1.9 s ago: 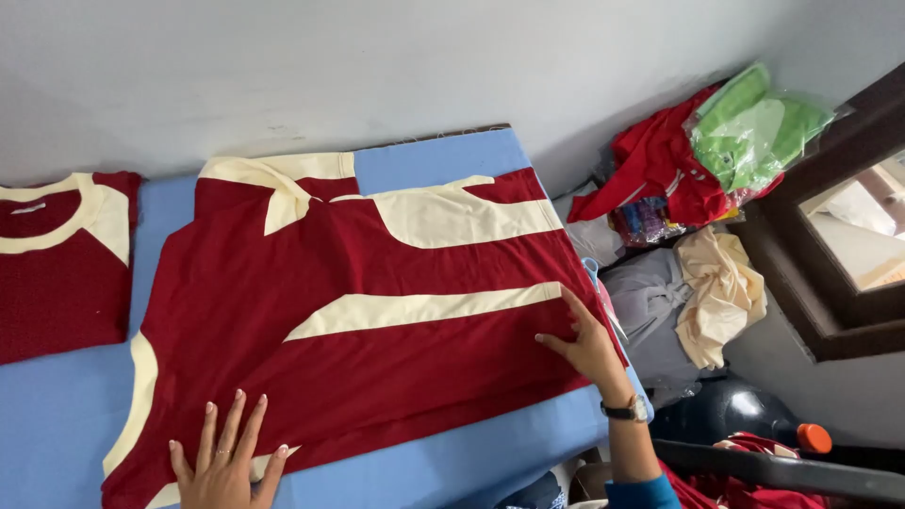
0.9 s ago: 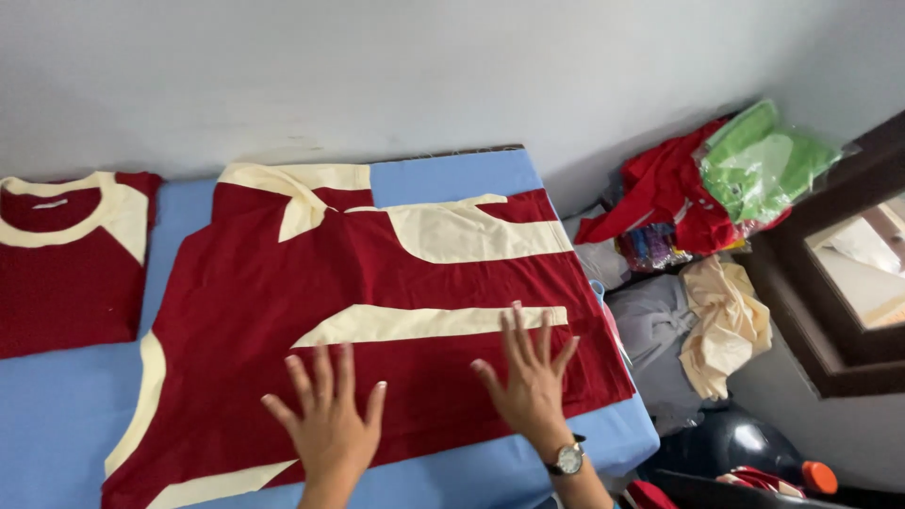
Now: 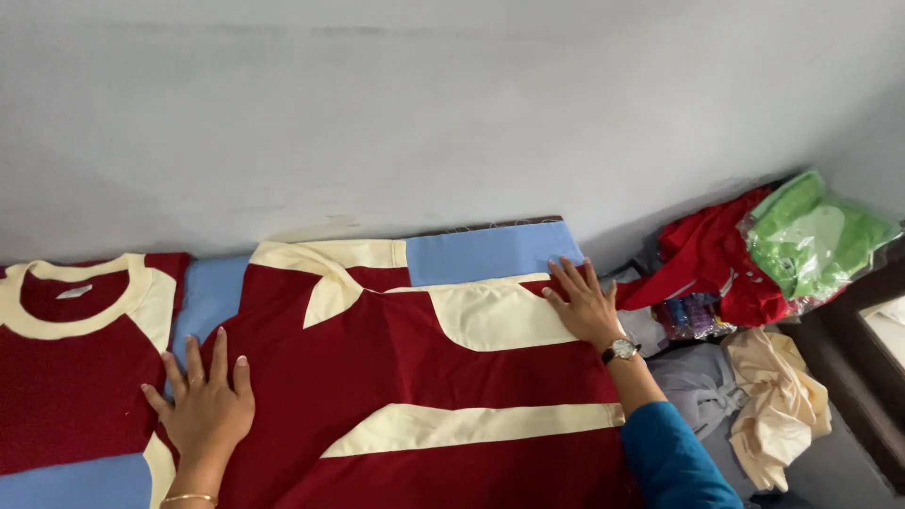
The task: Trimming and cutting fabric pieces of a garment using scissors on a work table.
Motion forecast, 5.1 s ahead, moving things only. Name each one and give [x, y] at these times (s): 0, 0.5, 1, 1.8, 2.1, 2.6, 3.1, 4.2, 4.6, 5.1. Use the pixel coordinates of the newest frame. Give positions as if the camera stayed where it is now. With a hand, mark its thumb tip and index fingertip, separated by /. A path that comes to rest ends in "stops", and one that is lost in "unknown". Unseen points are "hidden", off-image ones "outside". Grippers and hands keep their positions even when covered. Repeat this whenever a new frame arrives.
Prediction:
maroon and cream long-sleeved shirt: [410, 410] [409, 406] [412, 458] [427, 441] [431, 456] [416, 490] [420, 496] [418, 478] stops
left hand: [241, 361]/[218, 333] [237, 322]/[226, 320] [177, 451]/[177, 445] [309, 306]/[254, 299] [236, 321]/[237, 325] outside outside/[232, 502] outside outside outside
right hand: [545, 290]/[550, 260] [556, 284]/[563, 278] [632, 384]/[620, 385] [618, 401]/[609, 382] [620, 404]/[610, 385] [616, 402]/[605, 385] [618, 405]/[608, 387] outside outside outside

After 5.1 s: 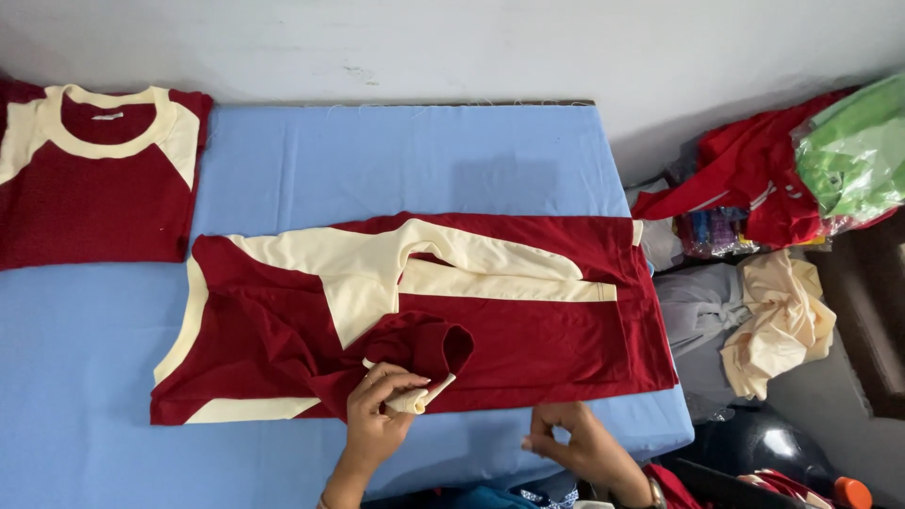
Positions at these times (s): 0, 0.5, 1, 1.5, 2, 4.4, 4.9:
maroon and cream long-sleeved shirt: [417, 314] [425, 313] [433, 315] [427, 319] [418, 319] [380, 332] [379, 331]
left hand: [420, 396]/[426, 383] [477, 374]/[429, 361] [432, 364]/[432, 361] [439, 382]/[426, 379] [347, 370]/[367, 351] [362, 386]/[374, 350] [364, 394]/[374, 354]
right hand: [516, 439]/[545, 450] outside [473, 351]/[470, 359] [477, 353]/[470, 373] [463, 351]/[453, 364] unknown

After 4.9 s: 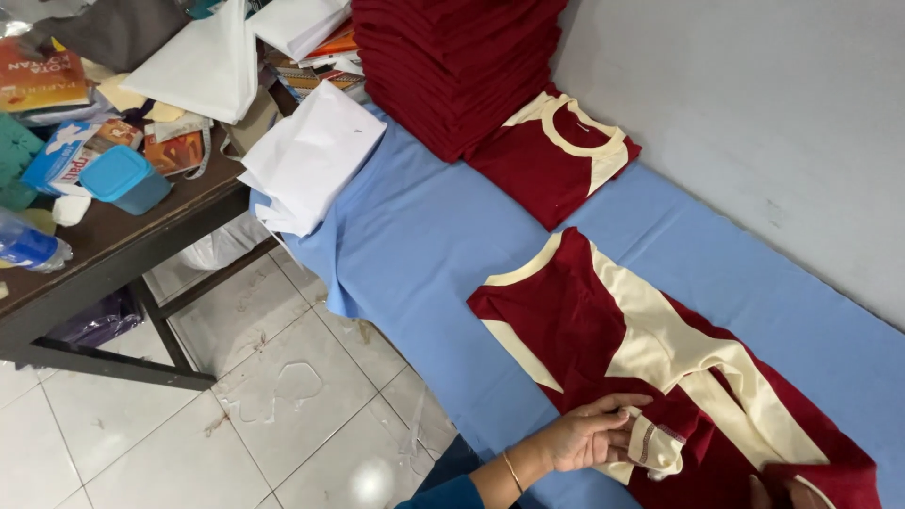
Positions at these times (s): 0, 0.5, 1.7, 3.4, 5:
maroon and cream long-sleeved shirt: [679, 389] [680, 394] [711, 412] [636, 376] [728, 445]
left hand: [627, 417]/[650, 399] [627, 414]/[651, 401] [590, 395]/[608, 378] [595, 404]/[605, 401] [692, 491]/[695, 444]

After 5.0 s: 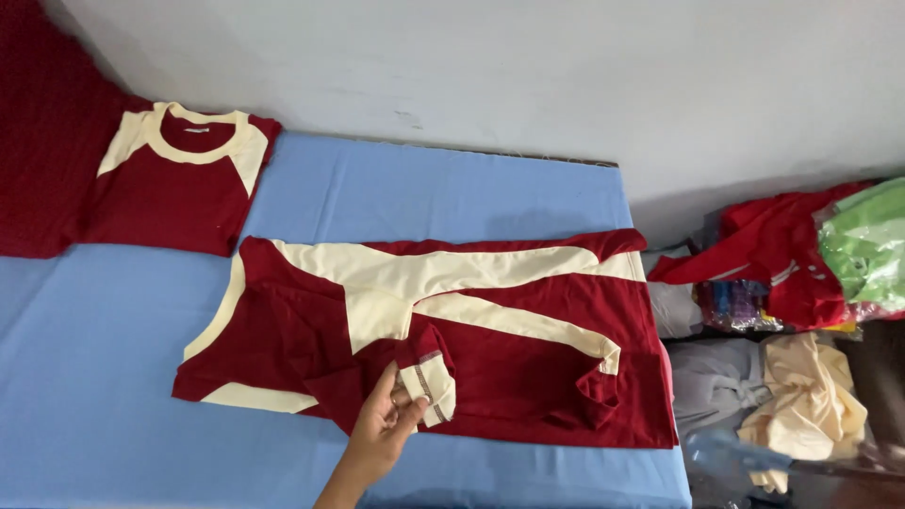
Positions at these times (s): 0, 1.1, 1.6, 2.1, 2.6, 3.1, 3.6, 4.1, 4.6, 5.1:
maroon and cream long-sleeved shirt: [436, 339] [421, 337] [424, 335] [426, 337] [424, 335] [416, 332] [419, 333] [414, 336] [411, 335] [407, 333]
blue-handled scissors: [771, 461] [536, 410] [536, 438] [557, 445] [558, 436] [527, 449] [508, 458] stops
left hand: [425, 399]/[420, 356] [435, 375]/[420, 383] [437, 433]/[442, 376] [446, 490]/outside [381, 483]/[376, 491] [388, 404]/[411, 395] [416, 389]/[433, 369] [437, 402]/[431, 359] [446, 403]/[458, 380] [447, 398]/[455, 377]
right hand: [851, 449]/[818, 462] [544, 475]/[551, 450] [547, 502]/[527, 476] outside/[540, 481] [528, 500]/[540, 474] outside/[522, 485] outside/[513, 507] outside/[534, 497] outside/[535, 497] outside/[534, 499]

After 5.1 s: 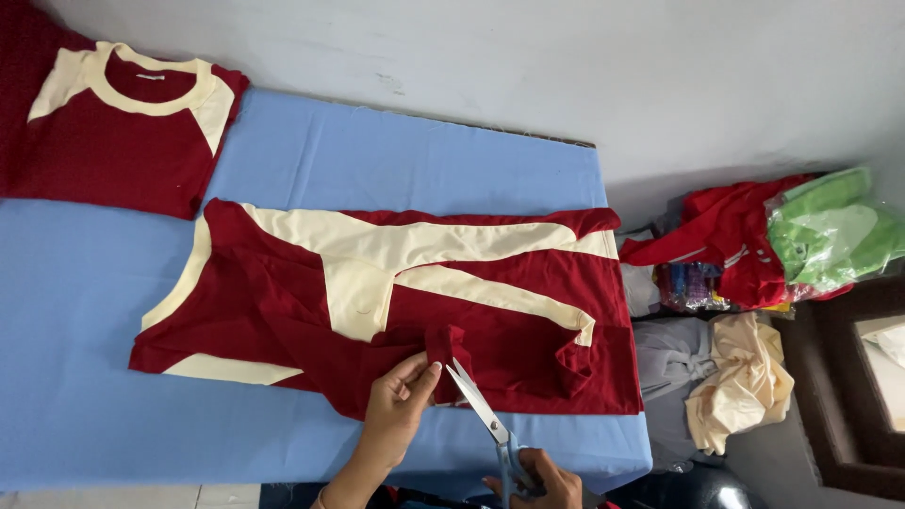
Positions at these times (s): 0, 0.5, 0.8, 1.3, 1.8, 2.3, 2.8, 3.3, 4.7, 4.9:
blue-handled scissors: [498, 430] [495, 435] [493, 436] [494, 438] [491, 442] [493, 439] [494, 441] [490, 442] [487, 448] [486, 454]
left hand: [438, 369]/[444, 349] [442, 373]/[447, 355] [441, 373]/[447, 354] [445, 376]/[453, 358] [451, 383]/[460, 364] [453, 390]/[460, 367] [453, 386]/[461, 372] [454, 395]/[463, 372] [452, 403]/[461, 376] [452, 402]/[459, 407]
right hand: [481, 482]/[515, 466] [476, 485]/[510, 479] [471, 484]/[507, 475] [479, 479]/[504, 486] [467, 487]/[503, 497] [468, 483]/[503, 488] [475, 482]/[501, 488] [463, 487]/[500, 490] [469, 488]/[495, 503] [460, 499]/[497, 508]

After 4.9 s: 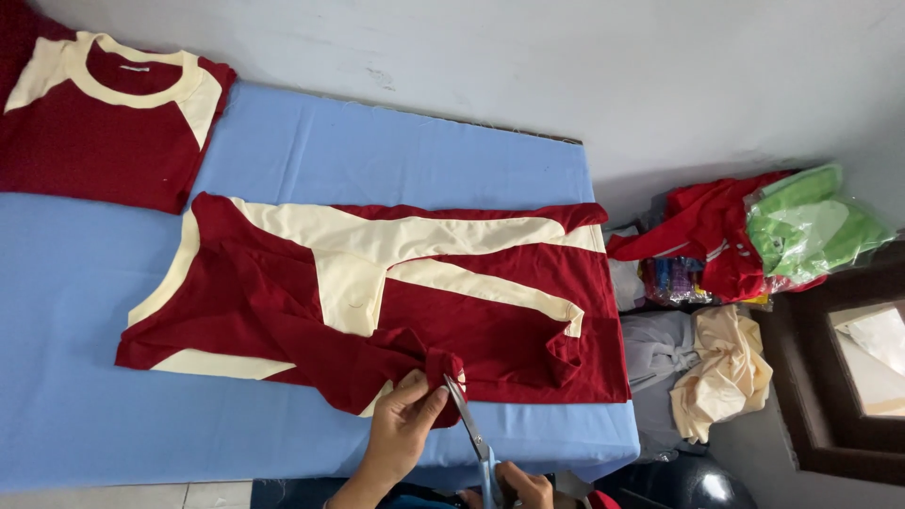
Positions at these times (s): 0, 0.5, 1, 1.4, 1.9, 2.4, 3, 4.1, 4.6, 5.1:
left hand: [446, 392]/[454, 397] [448, 400]/[458, 380] [443, 399]/[455, 378] [449, 405]/[465, 394] [441, 395]/[456, 384] stops

